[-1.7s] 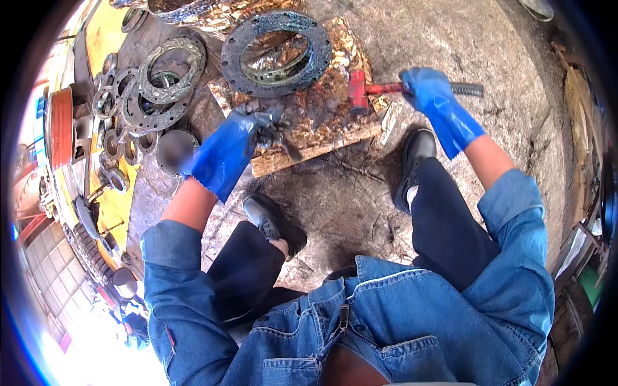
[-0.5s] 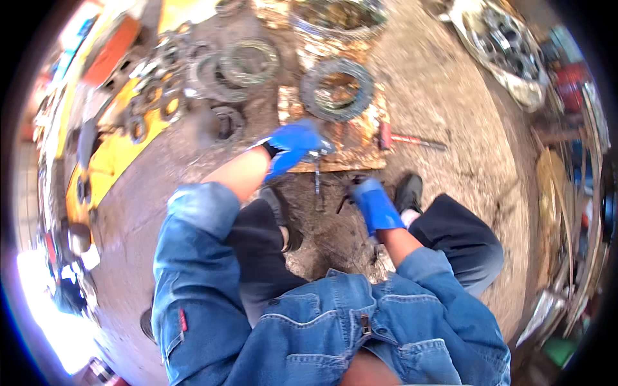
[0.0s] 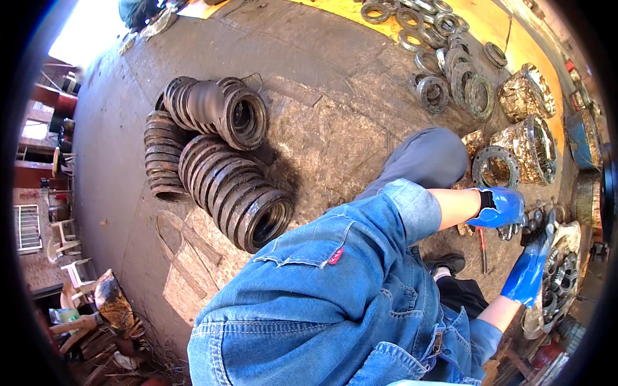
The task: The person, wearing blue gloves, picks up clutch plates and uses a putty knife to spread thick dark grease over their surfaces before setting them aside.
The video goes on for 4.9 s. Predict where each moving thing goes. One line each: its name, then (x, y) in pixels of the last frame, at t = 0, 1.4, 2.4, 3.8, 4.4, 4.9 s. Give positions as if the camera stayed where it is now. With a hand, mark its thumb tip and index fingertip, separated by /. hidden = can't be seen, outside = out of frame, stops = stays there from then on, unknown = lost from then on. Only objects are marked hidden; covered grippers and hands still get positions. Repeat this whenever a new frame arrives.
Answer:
long flat putty knife: hidden (458, 109) hidden (547, 216) (531, 217) (523, 219)
long steel punch with a head: hidden (481, 61) hidden (539, 258) (534, 247) (528, 242)
left hand: (521, 224)/(514, 217) (471, 121)/(461, 123) (518, 176)/(518, 172) (511, 161)/(508, 147) (511, 162)/(503, 151) (509, 162)/(503, 154)
right hand: (552, 214)/(540, 205) (391, 284)/(384, 282) (538, 189)/(521, 180) (549, 249)/(545, 240) (537, 234)/(531, 230) (528, 230)/(522, 230)

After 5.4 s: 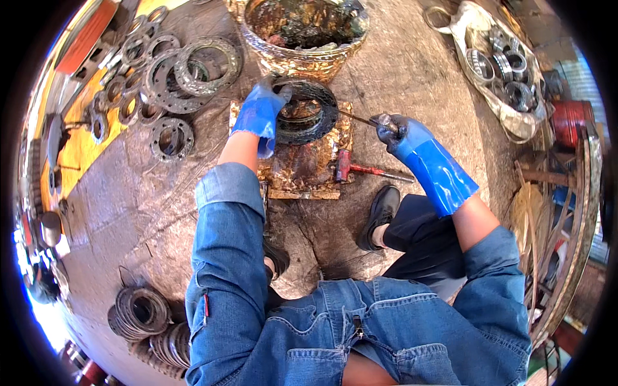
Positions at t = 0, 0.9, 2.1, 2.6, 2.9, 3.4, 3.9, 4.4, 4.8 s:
long flat putty knife: (365, 121) (350, 118) (323, 115) (347, 112) (323, 98) (340, 99) (343, 118) (321, 141) (350, 127)
long steel punch with a head: (388, 125) (383, 144) (362, 134) (386, 141) (369, 118) (378, 82) (367, 100) (348, 145) (386, 125)
dark greasy ring plate with bolt holes: (302, 111) (288, 113) stops
left hand: (287, 87)/(274, 81) (216, 160)/(208, 153) (217, 161)/(209, 151) (217, 168)/(207, 159) (215, 170)/(206, 160) (220, 153)/(205, 151) (220, 159)/(208, 147) (221, 166)/(211, 153) (228, 164)/(215, 153)
right hand: (383, 130)/(380, 124) (364, 137)/(360, 134) (344, 131)/(343, 125) (361, 130)/(359, 129) (343, 110)/(342, 108) (350, 99)/(349, 97) (361, 116)/(359, 115) (337, 147)/(336, 147) (365, 131)/(364, 129)

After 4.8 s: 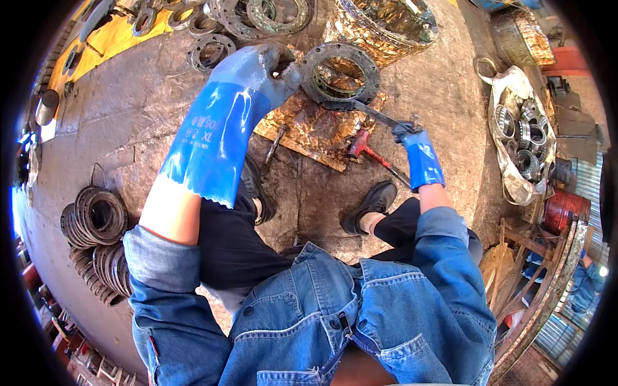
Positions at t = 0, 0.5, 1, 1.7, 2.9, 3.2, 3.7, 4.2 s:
long flat putty knife: (380, 117) (357, 122) (344, 120) (365, 70) (411, 110) (401, 96) (390, 105) (377, 106)
long steel punch with a head: (410, 128) (385, 134) (362, 146) (397, 116) (435, 121) (416, 102) (403, 108) hidden
dark greasy ring plate with bolt holes: (340, 76) (340, 76) (340, 76) (340, 76) (340, 78) (345, 79) (336, 85) (315, 104)
thin greenish metal ring: (339, 77) (339, 77) (339, 77) (339, 77) (339, 77) (339, 77) (332, 88) (326, 80)
left hand: (296, 71)/(284, 61) (278, 76)/(270, 65) (279, 76)/(262, 70) (278, 75)/(261, 66) (325, 45)/(320, 46) (342, 48)/(332, 49) (326, 57)/(319, 56) (298, 87)/(296, 85)
right hand: (391, 126)/(391, 124) (374, 131)/(372, 129) (356, 141)/(356, 138) (382, 92)/(380, 90) (424, 125)/(418, 123) (409, 107)/(407, 109) (399, 114)/(397, 117) (390, 118)/(388, 115)

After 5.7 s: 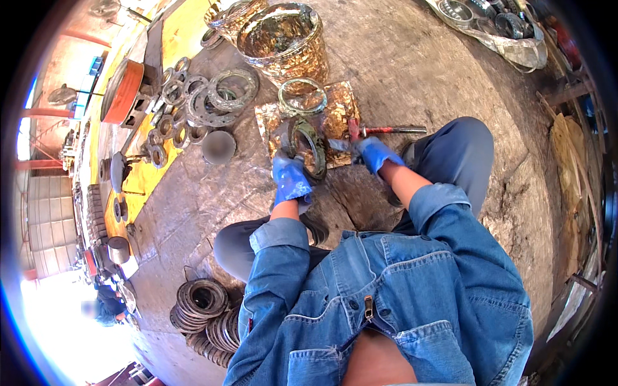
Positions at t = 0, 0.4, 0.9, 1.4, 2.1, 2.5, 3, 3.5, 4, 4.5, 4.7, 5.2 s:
long flat putty knife: (343, 146) (342, 128) (310, 116) (328, 121) (338, 147) (349, 161) (327, 121) (312, 43) (332, 131) (302, 119) (303, 130) (310, 156)
long steel punch with a head: hidden (363, 130) (357, 120) (351, 110) (363, 143) (372, 162) (353, 119) (329, 70) (323, 89) (317, 107) (317, 129) (329, 173)
dark greasy ring plate with bolt holes: (303, 150) (299, 147) (289, 129) (287, 123) (291, 138) (296, 139) (295, 148) (291, 145) (291, 141) stops
left hand: (302, 151)/(290, 149) (283, 156)/(279, 153) (271, 131)/(277, 132) (267, 128)/(274, 129) (273, 139)/(273, 140) (276, 141)/(282, 141) (277, 147)/(283, 145) (277, 140)/(282, 137) (276, 140)/(280, 137) (270, 143)/(276, 140) stops
right hand: (356, 143)/(356, 150) (352, 130)/(350, 133) (343, 116)/(324, 111) (345, 117)/(343, 115) (356, 142)/(357, 147) (357, 151)/(359, 159) (360, 125)/(344, 139) (329, 55)/(332, 49) (349, 120)/(349, 128) (314, 113)/(319, 117) (314, 134)/(307, 125) (339, 157)/(321, 157)

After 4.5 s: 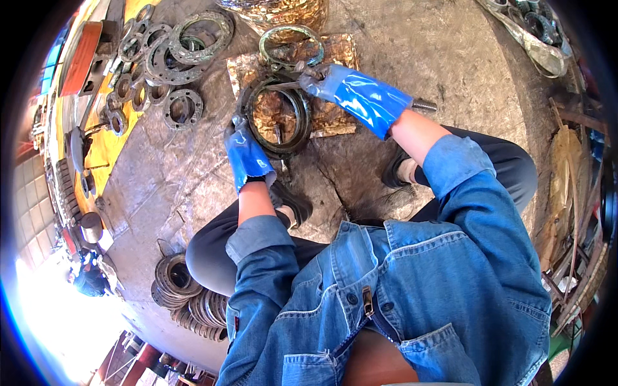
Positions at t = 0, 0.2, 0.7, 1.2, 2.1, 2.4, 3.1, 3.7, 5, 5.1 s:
long flat putty knife: (288, 86) (288, 100) (295, 134) (323, 44) (320, 99) (322, 118) (295, 147) (311, 64) (328, 97) (328, 101)
long steel punch with a head: (309, 71) (306, 99) (319, 156) (401, 30) (347, 88) (345, 105) (327, 136) (360, 90) (353, 102) (355, 105)
right hand: (305, 80)/(310, 83) (303, 106)/(293, 93) (332, 138)/(309, 135) (369, 44)/(363, 39) (337, 96)/(345, 102) (334, 121)/(337, 123) (308, 120)/(309, 130) (343, 65)/(336, 70) (353, 104)/(346, 98) (354, 107)/(352, 104)

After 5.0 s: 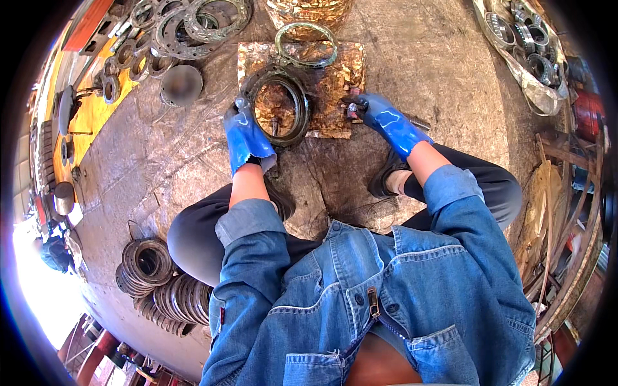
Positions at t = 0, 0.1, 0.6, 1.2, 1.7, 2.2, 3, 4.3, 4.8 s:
long flat putty knife: (330, 99) (329, 103) (327, 133) (306, 143) (299, 120) outside (316, 76) (317, 13) (328, 63)
long steel punch with a head: (353, 108) (354, 111) (359, 135) (352, 145) (346, 131) outside (347, 68) (382, 27) (364, 66)
left hand: (249, 102)/(250, 98) (248, 102)/(248, 98) (245, 102)/(250, 99) (245, 112)/(258, 106) (247, 116)/(260, 105) (245, 109)/(257, 100) (242, 109)/(253, 103) (240, 107)/(257, 98) (240, 108)/(259, 95)
right hand: (353, 110)/(347, 103) (353, 113)/(352, 110) (350, 140)/(347, 139) (339, 131)/(330, 135) (333, 107)/(341, 110) outside (341, 69)/(335, 75) (350, 34)/(339, 27) (356, 71)/(361, 73)

